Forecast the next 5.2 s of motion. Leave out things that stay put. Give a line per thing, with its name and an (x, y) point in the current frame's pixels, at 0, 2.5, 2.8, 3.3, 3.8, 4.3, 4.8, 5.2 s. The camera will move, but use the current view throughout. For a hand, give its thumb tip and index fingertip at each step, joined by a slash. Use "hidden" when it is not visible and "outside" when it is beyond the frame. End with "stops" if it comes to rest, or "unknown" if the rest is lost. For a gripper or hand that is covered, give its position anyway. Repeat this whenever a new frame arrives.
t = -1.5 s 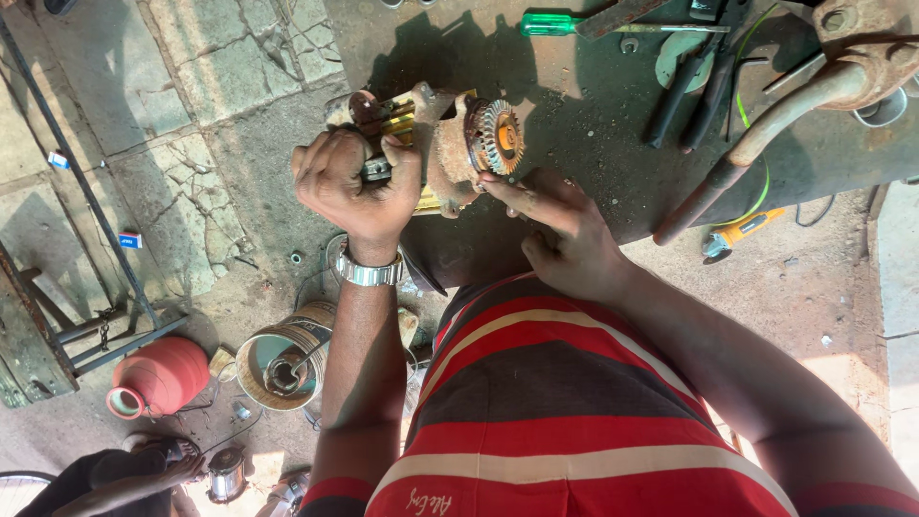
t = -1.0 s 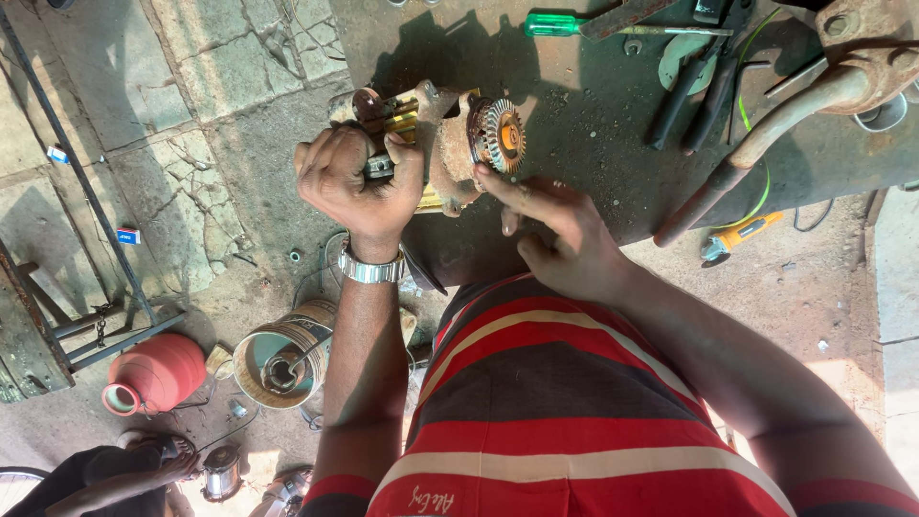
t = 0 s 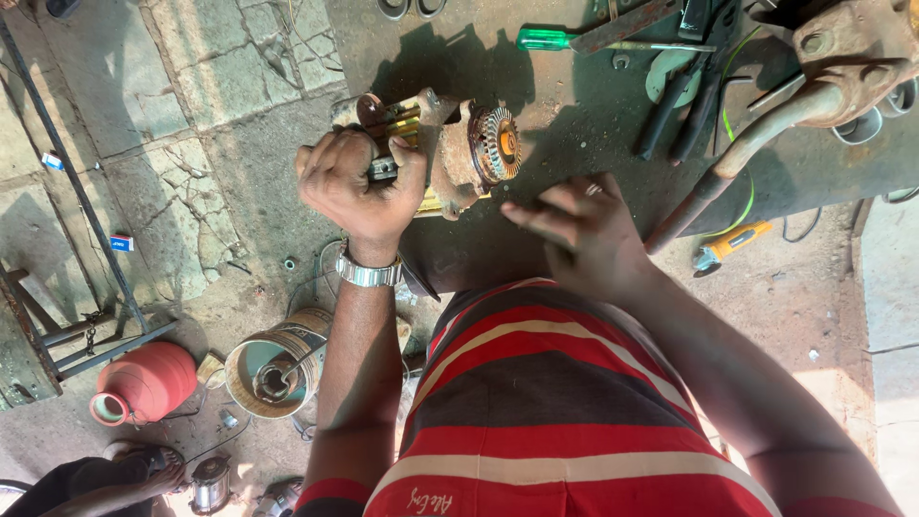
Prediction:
yellow finned pump motor with impeller: (421, 155) (516, 122) (517, 129) stops
pale paper ring gasket: hidden hidden outside (775, 150) (733, 192) (817, 164) (736, 167) (634, 151)
left hand: (398, 140)/(377, 162) (529, 146)/(502, 137) (536, 138)/(503, 138) (674, 268)/(624, 144) (635, 285)/(646, 274) (481, 359)/(468, 333) (604, 392)/(598, 383) (577, 288)/(561, 282)
right hand: (555, 237)/(507, 201) outside outside (841, 125)/outside (789, 192)/(872, 101) (888, 151)/outside (767, 152)/(768, 80) (656, 136)/(634, 86)

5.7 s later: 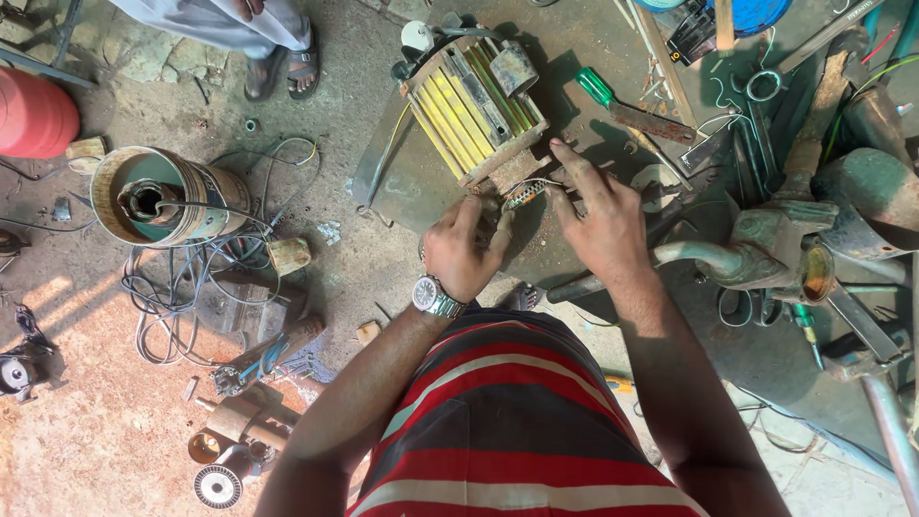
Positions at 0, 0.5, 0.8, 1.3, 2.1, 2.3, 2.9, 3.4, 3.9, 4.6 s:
yellow finned pump motor with impeller: (477, 112) (477, 112) (477, 112) (477, 112) (487, 117) (488, 115) (490, 118) (503, 131) (506, 136) (527, 140)
left hand: (507, 220)/(489, 207) (501, 223)/(495, 210) (501, 220)/(492, 209) (503, 210)/(490, 199) (510, 210)/(497, 202) (511, 210)/(495, 196) (517, 205)/(500, 185) (509, 203)/(499, 184) (482, 188)/(482, 168) (499, 198)/(492, 144)
right hand: (551, 192)/(556, 143) (556, 185)/(561, 134) (556, 179)/(561, 131) (555, 176)/(554, 136) (563, 174)/(557, 134) (561, 173)/(558, 133) (560, 169)/(554, 127) (561, 173)/(579, 112) (556, 164)/(578, 108) (578, 157)/(603, 101)

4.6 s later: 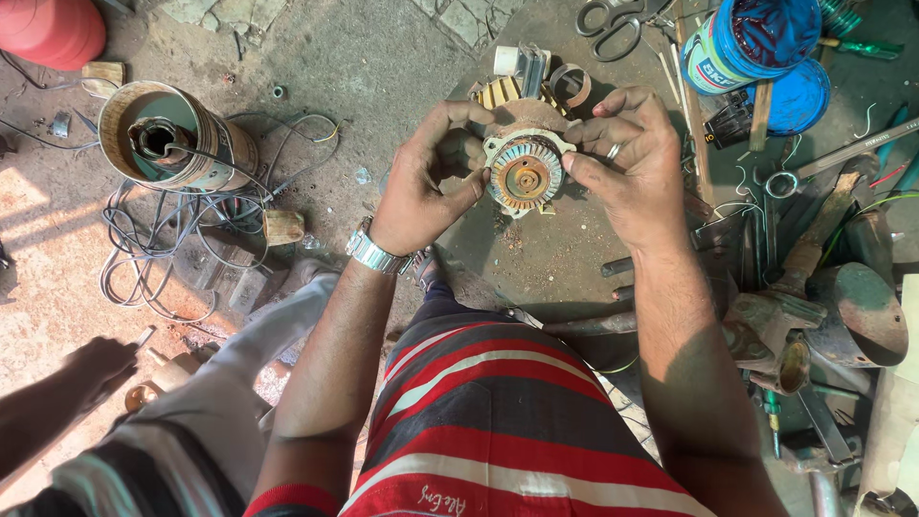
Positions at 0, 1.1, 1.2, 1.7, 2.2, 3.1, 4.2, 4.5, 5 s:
yellow finned pump motor with impeller: (523, 129) (513, 148) (510, 146) (505, 144) (494, 139) (476, 141) (497, 143) (494, 141) (473, 144)
pale paper ring gasket: (526, 171) (516, 184) (513, 181) (508, 171) (496, 163) (471, 166) (498, 170) (494, 167) (469, 172)
left hand: (483, 180)/(488, 123) (479, 161)/(498, 144) (473, 162)/(493, 141) (485, 222)/(492, 132) (467, 214)/(473, 122) (445, 214)/(448, 122) (464, 211)/(468, 127) (462, 216)/(463, 127) (436, 219)/(446, 131)
right hand: (568, 160)/(603, 111) (564, 176)/(599, 154) (560, 171)/(596, 154) (557, 169)/(591, 141) (528, 206)/(583, 164) (522, 162)/(563, 126) (546, 162)/(575, 137) (541, 177)/(578, 140) (518, 178)/(555, 147)

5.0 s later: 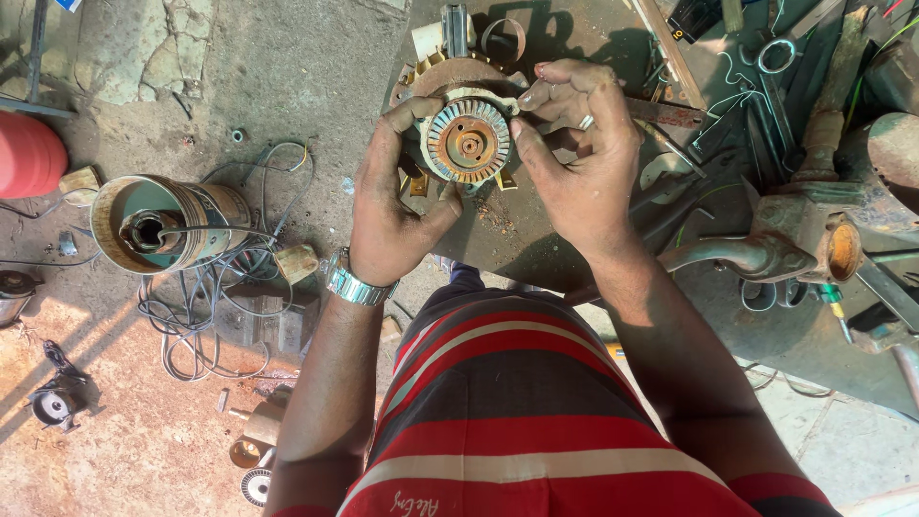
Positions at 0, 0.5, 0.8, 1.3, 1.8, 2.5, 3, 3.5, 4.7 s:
yellow finned pump motor with impeller: (462, 106) (481, 99) (485, 102) (486, 139) (497, 160) (495, 146) (497, 149) (502, 149) (540, 147)
pale paper ring gasket: (468, 136) (493, 131) (502, 139) (515, 218) (523, 247) (553, 192) (547, 202) (549, 204) (578, 167)
left hand: (452, 193)/(432, 105) (461, 180)/(448, 99) (456, 154)/(461, 101) (473, 239)/(478, 182) (488, 263)/(489, 236) (527, 239)/(520, 205) (536, 235)/(521, 209) (532, 238)/(516, 218) (549, 203)/(533, 191)
right hand: (517, 123)/(545, 79) (537, 100)/(567, 52) (545, 110)/(571, 60) (555, 200)/(582, 171) (561, 234)/(577, 222) (582, 182)/(595, 151) (570, 190)/(580, 176) (576, 186)/(578, 173) (612, 146)/(620, 102)

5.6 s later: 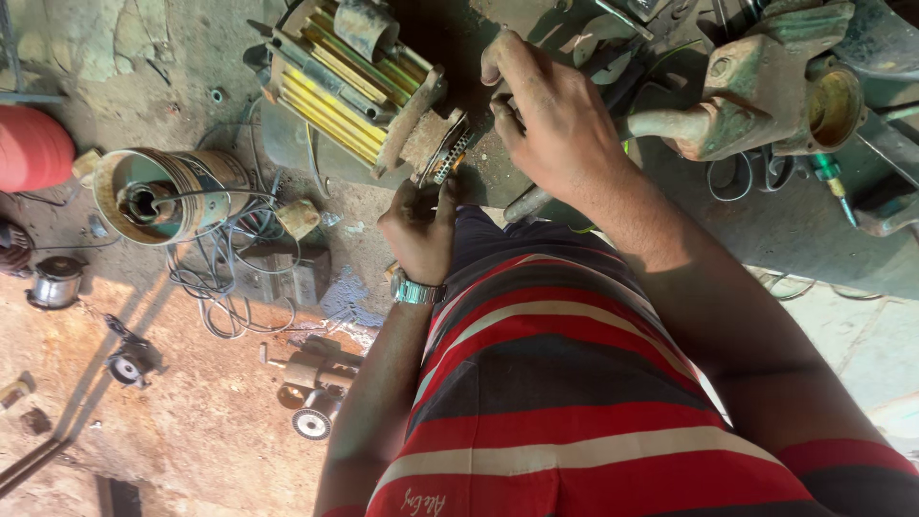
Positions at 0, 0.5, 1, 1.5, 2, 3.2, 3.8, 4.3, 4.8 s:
yellow finned pump motor with impeller: (359, 92) (359, 92) (349, 105) (312, 55) (304, 11) (389, 72) (349, 29) (360, 66) (359, 86)
pale paper ring gasket: (444, 149) (410, 160) (391, 167) (358, 93) (337, 28) (404, 90) (347, 50) (342, 130) (344, 143)
left hand: (444, 189)/(436, 181) (340, 163)/(299, 140) (306, 87)/(294, 96) outside outside outside/(346, 12) (361, 39)/outside (362, 152)/(361, 76) (364, 166)/(364, 91)
right hand: (497, 106)/(496, 75) (502, 201)/(502, 178) (471, 215)/(479, 173) (399, 145)/(419, 88) (404, 79)/(405, 30) (453, 140)/(471, 104) (394, 106)/(411, 71) (399, 168)/(410, 122) (390, 175)/(403, 122)

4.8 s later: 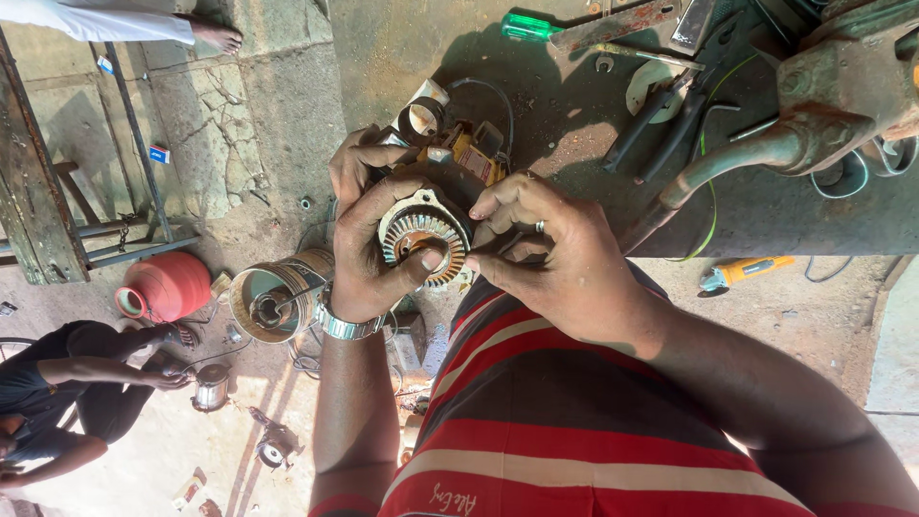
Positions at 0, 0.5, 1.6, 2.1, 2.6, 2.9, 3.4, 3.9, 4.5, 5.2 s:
yellow finned pump motor with impeller: (434, 204) (436, 206) (446, 199) (458, 137) (456, 127) (458, 132) (452, 140) (433, 156) (424, 164) (423, 165)
pale paper ring gasket: (425, 241) (428, 246) (448, 225) (461, 143) (463, 132) (466, 132) (459, 143) (432, 160) (416, 171) (415, 174)
left hand: (447, 258)/(432, 192) (450, 263)/(432, 196) (393, 219)/(428, 172) (418, 159)/(408, 150) (414, 143)/(407, 148) (420, 148)/(403, 151) (435, 191)/(402, 158) (436, 213)/(388, 169) (425, 221)/(373, 178) (432, 228)/(378, 193)
right hand: (473, 262)/(474, 215) (472, 259)/(484, 227) (499, 241)/(512, 205) (508, 173)/(523, 140) (515, 146)/(522, 119) (521, 156)/(529, 123) (517, 165)/(528, 127) (484, 150)/(494, 106) (437, 125)/(445, 76) (423, 124)/(427, 76)

